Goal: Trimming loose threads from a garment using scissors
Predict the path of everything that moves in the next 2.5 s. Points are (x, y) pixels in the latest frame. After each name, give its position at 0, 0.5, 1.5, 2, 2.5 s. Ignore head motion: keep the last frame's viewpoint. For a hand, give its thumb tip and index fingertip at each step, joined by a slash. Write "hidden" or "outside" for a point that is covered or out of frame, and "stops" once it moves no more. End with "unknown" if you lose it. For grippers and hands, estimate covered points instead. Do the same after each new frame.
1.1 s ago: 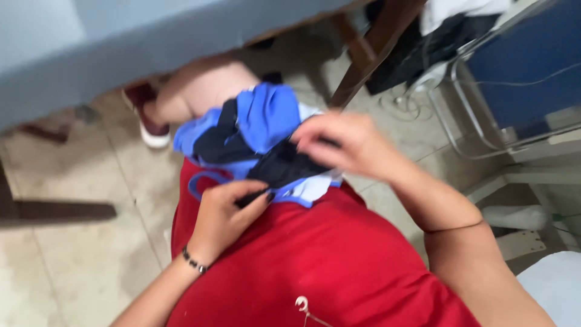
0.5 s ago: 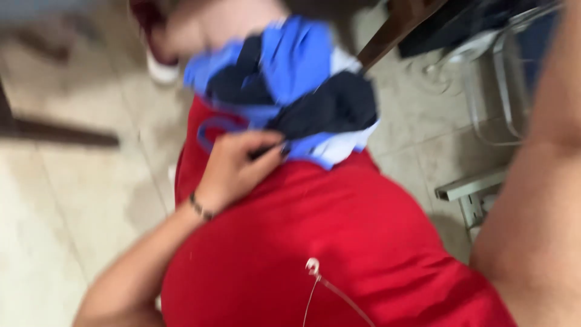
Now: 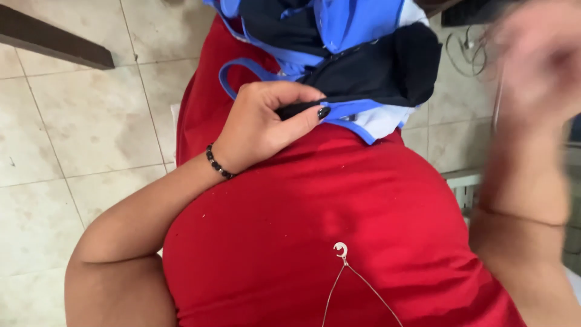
left hand: (321, 111)/(326, 102) (321, 114)/(328, 111) (323, 118)/(328, 113) (329, 125)/(342, 118) (317, 127)/(336, 111)
right hand: (469, 95)/(491, 108) (349, 132)/(357, 127) (357, 119)/(360, 117) (348, 131)/(352, 123) (375, 101)/(367, 97)

